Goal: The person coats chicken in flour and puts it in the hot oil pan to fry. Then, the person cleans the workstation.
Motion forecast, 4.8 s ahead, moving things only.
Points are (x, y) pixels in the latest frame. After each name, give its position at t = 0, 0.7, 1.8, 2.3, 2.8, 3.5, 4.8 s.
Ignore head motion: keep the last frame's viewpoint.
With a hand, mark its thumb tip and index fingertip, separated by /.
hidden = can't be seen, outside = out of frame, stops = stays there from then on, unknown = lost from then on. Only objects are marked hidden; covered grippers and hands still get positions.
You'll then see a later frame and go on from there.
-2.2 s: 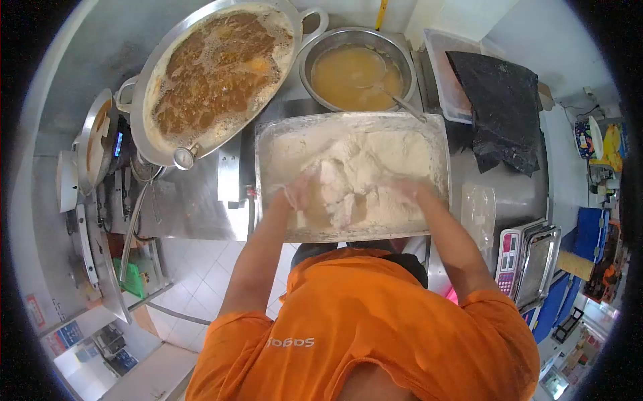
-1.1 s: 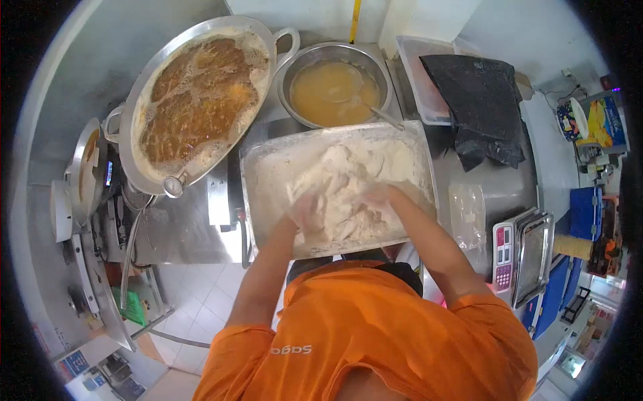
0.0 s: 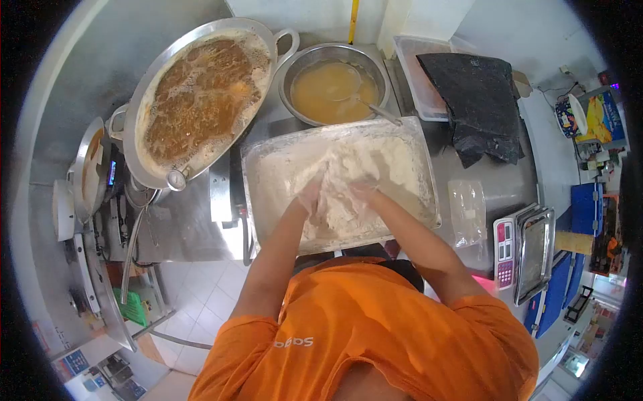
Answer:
small raw chicken piece: hidden hidden (371, 179) (342, 170) (350, 175) (335, 103) (326, 103)
bunch of raw chicken pieces: (337, 190) (345, 189) (338, 174) hidden hidden hidden hidden
left hand: (328, 180)/(334, 172) (320, 201)/(319, 182) (313, 184)/(304, 177) (339, 180)/(331, 168) (304, 204)/(296, 192) (306, 215)/(294, 202) (305, 223)/(296, 216)
right hand: (350, 198)/(341, 188) (378, 180)/(377, 176) (371, 182)/(372, 176) (345, 175)/(341, 165) (357, 169)/(351, 160) (332, 100)/(330, 98) (320, 97)/(324, 102)

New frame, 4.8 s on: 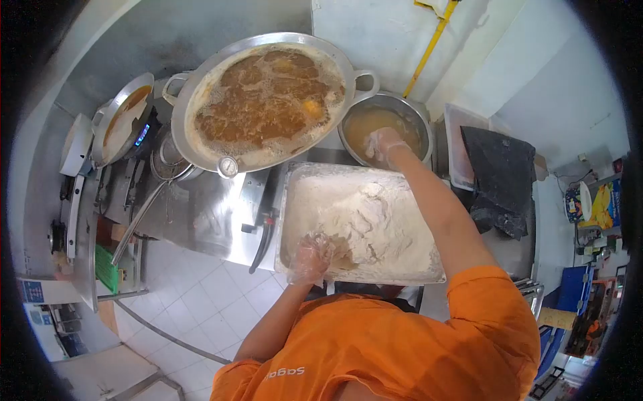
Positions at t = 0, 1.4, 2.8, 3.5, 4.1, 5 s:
small raw chicken piece: (374, 146) (408, 208) stops
large floured chicken piece: hidden (397, 240) (387, 134) stops
left hand: (330, 249)/(322, 240) (380, 220)/(374, 214) (329, 242)/(318, 230) (346, 243)/(349, 224) (342, 221)/(338, 215) (364, 231)/(356, 225)
right hand: (373, 140)/(375, 146) (402, 231)/(406, 227) (396, 127)/(399, 124) (383, 220)/(394, 191) (374, 239)/(378, 232) (369, 239)/(368, 223)

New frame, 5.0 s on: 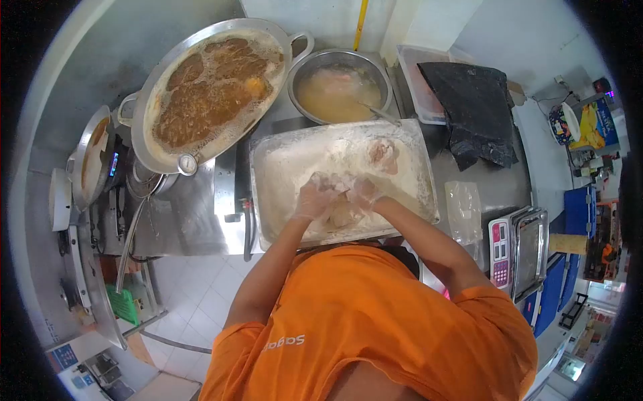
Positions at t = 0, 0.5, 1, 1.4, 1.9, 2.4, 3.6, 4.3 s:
floured chicken piece: (340, 185) (359, 106) (348, 90) (341, 79) stops
floured chicken piece: hidden hidden hidden hidden (350, 200) (359, 146) (326, 99) (326, 99)
left hand: (338, 189)/(329, 184) (341, 199)/(337, 194) (349, 191)/(347, 185) (325, 211)/(321, 207) (327, 205)/(324, 200) (324, 182)/(318, 178) (319, 180)/(309, 179) (326, 183)/(320, 171)
right hand: (348, 196)/(344, 181) (362, 126)/(360, 113) (360, 114)/(359, 110) (349, 205)/(352, 198) (346, 207)/(350, 199) (357, 137)/(354, 127) (341, 170)/(340, 161) (362, 170)/(370, 163)

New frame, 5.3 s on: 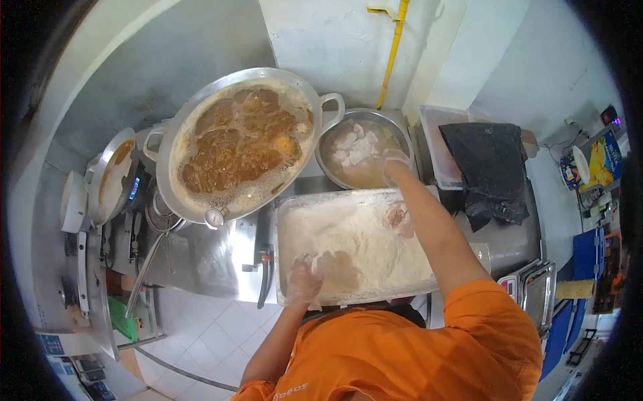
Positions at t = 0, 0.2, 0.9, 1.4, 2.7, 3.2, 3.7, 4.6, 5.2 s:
metal mesh strainer: (382, 155) (385, 150) (373, 169) (385, 151) (368, 149) (369, 147) (376, 152) (373, 149) (386, 151)
bunch of raw chicken pieces: (356, 146) (359, 145) (350, 160) (358, 145) (349, 135) (349, 129) (352, 139) (353, 134) (365, 132)
left hand: (321, 270)/(311, 255) (314, 280)/(303, 271) stops
right hand: (383, 163)/(385, 158) (394, 154)/(395, 155) (388, 170)/(391, 169) (399, 150)/(400, 151) (376, 158)/(380, 159) (381, 158)/(383, 159) (385, 161)/(391, 159) (372, 146)/(383, 137) (393, 167)/(400, 167)

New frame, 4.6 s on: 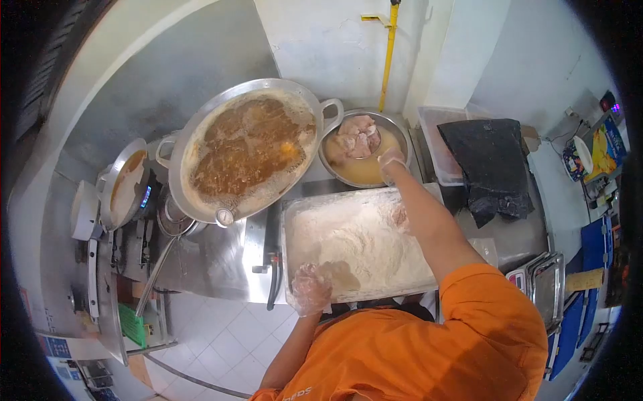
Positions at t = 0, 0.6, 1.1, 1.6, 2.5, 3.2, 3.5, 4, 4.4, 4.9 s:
metal mesh strainer: (375, 150) (387, 152) (390, 172) (395, 169) (399, 137) (377, 166) (374, 153) (378, 158) (396, 175) (385, 164)
bunch of raw chicken pieces: (355, 137) (366, 135) (373, 147) (376, 145) (358, 237) stops
right hand: (373, 147)/(383, 138) (395, 167)/(401, 167) (397, 188)/(402, 191) (398, 189)/(408, 189) (411, 141)/(411, 142) (383, 165)/(386, 163) (372, 147)/(377, 147) (388, 165)/(396, 167) (419, 188)/(425, 189) (402, 169)/(404, 181)

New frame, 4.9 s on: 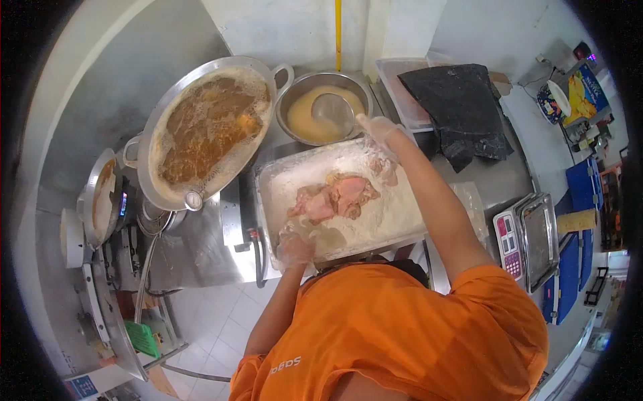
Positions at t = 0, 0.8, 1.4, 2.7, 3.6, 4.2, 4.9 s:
bunch of raw chicken pieces: (334, 198) (334, 198) (343, 188) (340, 200) (339, 195) (347, 206) (346, 199)
left hand: (315, 233)/(291, 229) (362, 217)/(354, 210) (324, 187)/(323, 177) (328, 205)/(328, 179) (331, 204)/(324, 191) (344, 219)/(341, 201) (332, 189)/(327, 191)
right hand: (362, 120)/(368, 133) (376, 221)/(377, 209) (367, 157)/(360, 159) (342, 180)/(343, 175) (355, 183)/(347, 174) (358, 208)/(361, 208) (358, 191)/(350, 181)

